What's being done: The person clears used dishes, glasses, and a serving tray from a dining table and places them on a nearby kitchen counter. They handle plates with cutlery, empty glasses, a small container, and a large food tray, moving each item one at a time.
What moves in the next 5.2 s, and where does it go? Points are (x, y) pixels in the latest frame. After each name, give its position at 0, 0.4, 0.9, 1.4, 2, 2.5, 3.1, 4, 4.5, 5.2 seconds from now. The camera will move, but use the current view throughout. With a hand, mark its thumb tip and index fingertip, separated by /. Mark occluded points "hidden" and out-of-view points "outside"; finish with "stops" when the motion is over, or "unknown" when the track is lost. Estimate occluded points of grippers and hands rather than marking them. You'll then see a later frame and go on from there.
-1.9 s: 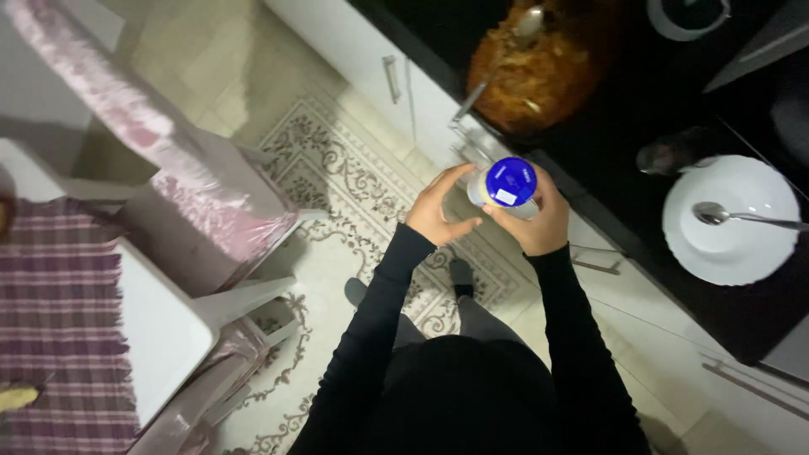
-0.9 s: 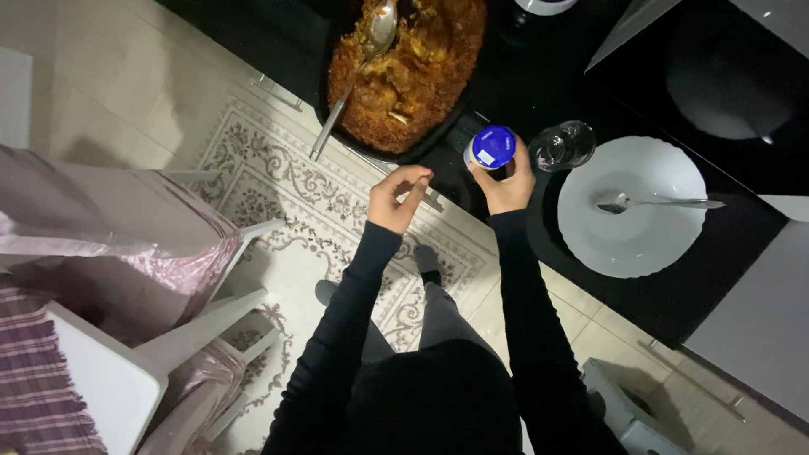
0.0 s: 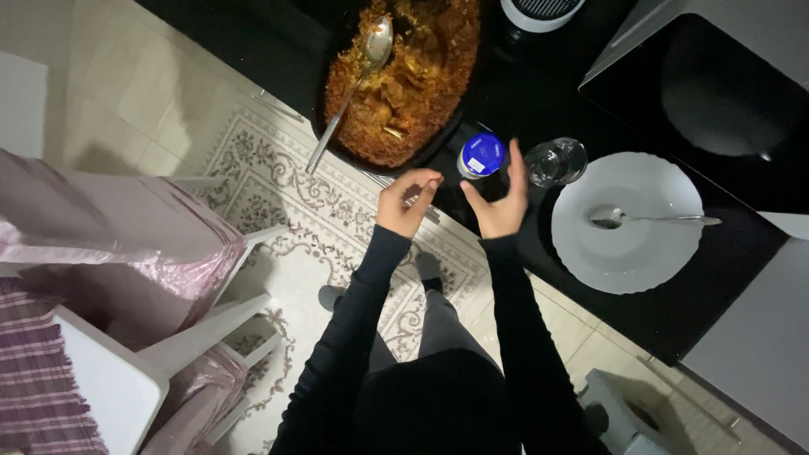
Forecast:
piece of bread: outside outside outside outside outside outside outside outside outside (125, 337)
left hand: (438, 183)/(438, 174) (441, 204)/(446, 197) (468, 278)/(474, 272) (458, 368)/(463, 361) outside outside (143, 441)/(139, 434) (13, 417)/(4, 411) (19, 410)/(13, 404) (16, 408)/(11, 401)
right hand: (464, 184)/(514, 142) (476, 208)/(478, 199) (496, 268)/(496, 263) (485, 343)/(482, 339) (373, 452)/(368, 451) (297, 452)/(289, 453) (196, 359)/(185, 359) (92, 337)/(77, 337) (99, 342)/(85, 325) (115, 341)/(100, 325)

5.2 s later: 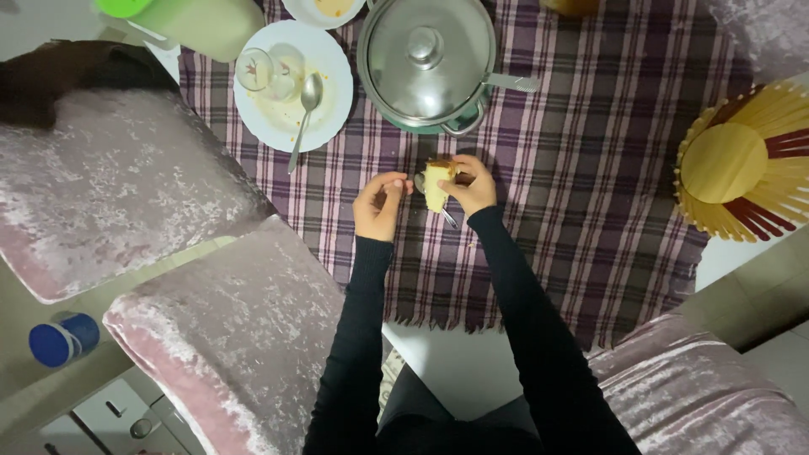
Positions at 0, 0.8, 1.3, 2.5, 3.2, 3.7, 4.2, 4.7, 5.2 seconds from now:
piece of bread: (439, 183) (615, 222) (780, 208) (770, 169) (522, 214) stops
yellow and brown slatted basket: (748, 162) (748, 162) (748, 162) (696, 153) (613, 188) (536, 205) (523, 204) (511, 206) (511, 206)
small metal teaspoon: (441, 210) (441, 210) (441, 210) (441, 210) (441, 210) (441, 210) (441, 210) (441, 210) (418, 185)
left hand: (396, 181)/(406, 177) (529, 192)/(540, 195) (621, 180)/(628, 164) (590, 169)/(595, 135) (525, 208)/(513, 180) (468, 234)/(451, 208) (464, 231)/(447, 212) (426, 216)/(429, 211) (431, 194)/(425, 199)
right hand: (439, 184)/(455, 157) (575, 216)/(614, 197) (693, 203)/(744, 192) (718, 186)/(745, 170) (649, 211)/(672, 191) (579, 212)/(594, 189) (568, 207)/(583, 185) (545, 201)/(556, 188) (467, 205)/(467, 195)

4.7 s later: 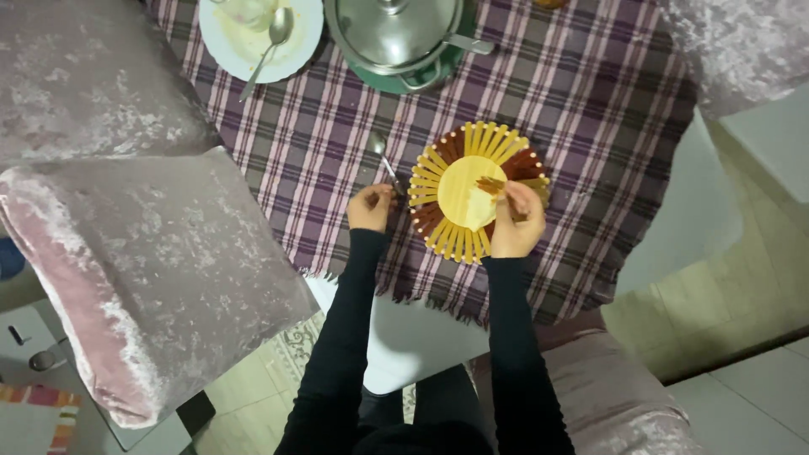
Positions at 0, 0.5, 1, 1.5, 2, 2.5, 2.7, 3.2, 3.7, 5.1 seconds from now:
small metal teaspoon: (386, 161) (388, 162) (383, 164) (379, 179) (381, 236) (448, 350) (484, 421) outside outside outside
left hand: (388, 192)/(393, 188) (399, 175)/(393, 178) (393, 180)/(390, 178) (396, 198)/(393, 192) (392, 244)/(396, 245) (413, 328)/(421, 333) (439, 370)/(448, 377) outside outside outside
right hand: (500, 194)/(512, 182) (426, 184)/(428, 174) (412, 185)/(411, 174) (403, 203)/(404, 194) (409, 259)/(410, 250) (462, 375)/(468, 363) (486, 443)/(493, 430) outside outside outside

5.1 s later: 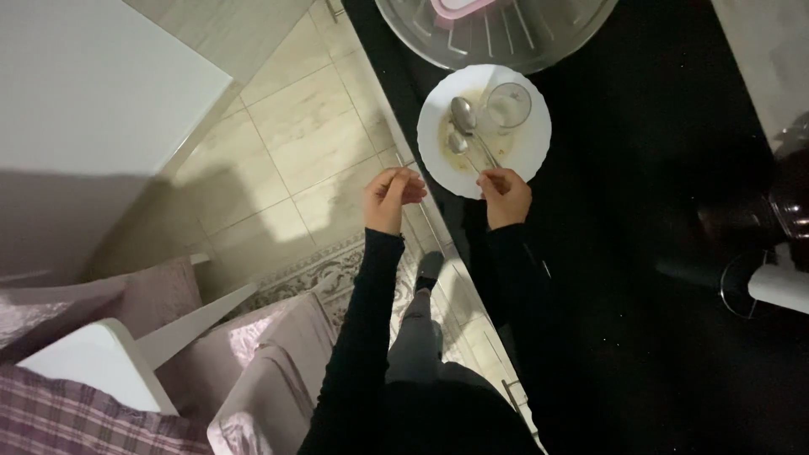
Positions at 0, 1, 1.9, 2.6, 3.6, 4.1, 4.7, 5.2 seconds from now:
small metal teaspoon: (468, 153) (454, 150) (531, 111) (531, 111) hidden hidden hidden hidden
left hand: (406, 170)/(416, 175) (409, 163)/(420, 168) (448, 207)/(459, 212) (359, 337)/(370, 336) outside outside outside outside
right hand: (481, 177)/(484, 174) (478, 182)/(477, 177) (522, 213)/(517, 209) (414, 300)/(411, 300) outside outside outside outside

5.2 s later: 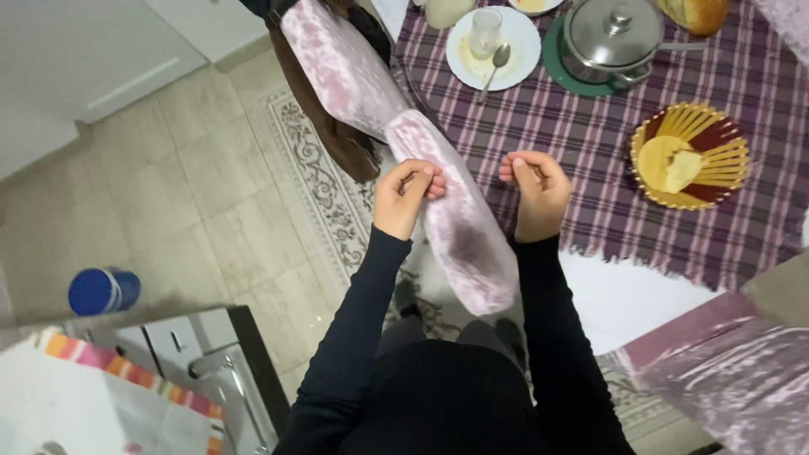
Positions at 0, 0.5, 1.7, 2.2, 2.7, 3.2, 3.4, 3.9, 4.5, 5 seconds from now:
white plate with glass and spoon: (493, 48) (493, 48) (493, 48) (520, 78) (516, 92) (517, 83) (523, 70) (535, 69) (563, 143) (594, 232)
left hand: (429, 168)/(439, 171) (404, 111)/(414, 116) outside/(502, 3) (484, 43)/(484, 44) (488, 58)/(485, 62) (498, 48)/(489, 50) (502, 23)/(493, 26) (506, 13)/(509, 17) (534, 69)/(542, 71) (575, 153)/(587, 155)
right hand: (518, 159)/(514, 155) (491, 117)/(488, 113) (565, 64)/(568, 55) (550, 112)/(564, 105) (539, 129)/(552, 117) (541, 127)/(554, 116) (546, 117)/(561, 110) (557, 125)/(575, 120) (575, 217)/(596, 213) (595, 313)/(617, 312)

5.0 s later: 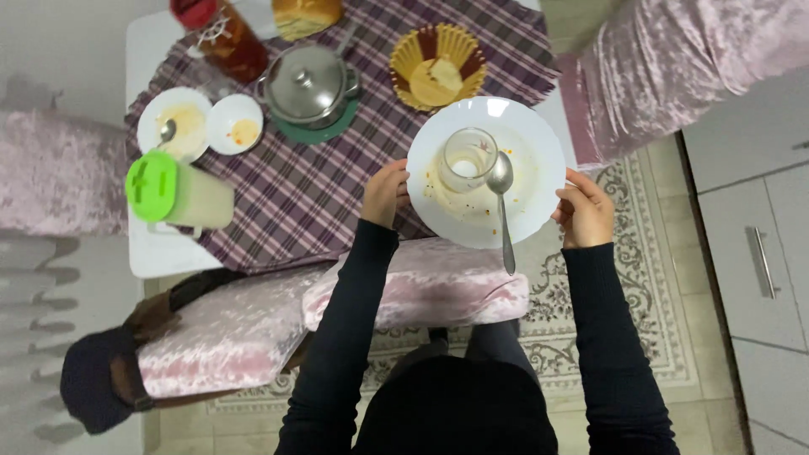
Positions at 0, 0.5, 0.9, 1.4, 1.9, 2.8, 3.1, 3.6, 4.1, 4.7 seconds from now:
white plate with glass and spoon: (485, 172) (598, 161) (717, 135) outside outside outside outside outside outside outside
left hand: (410, 169)/(413, 157) (516, 152)/(513, 146) (631, 115)/(627, 110) (741, 71)/(738, 70) (805, 18)/(798, 23) outside outside (789, 1)/(778, 7) (770, 14)/(762, 19) (768, 21)/(760, 26)
right hand: (561, 193)/(565, 174) (672, 191)/(678, 174) (789, 176)/(797, 158) outside outside outside outside outside outside outside

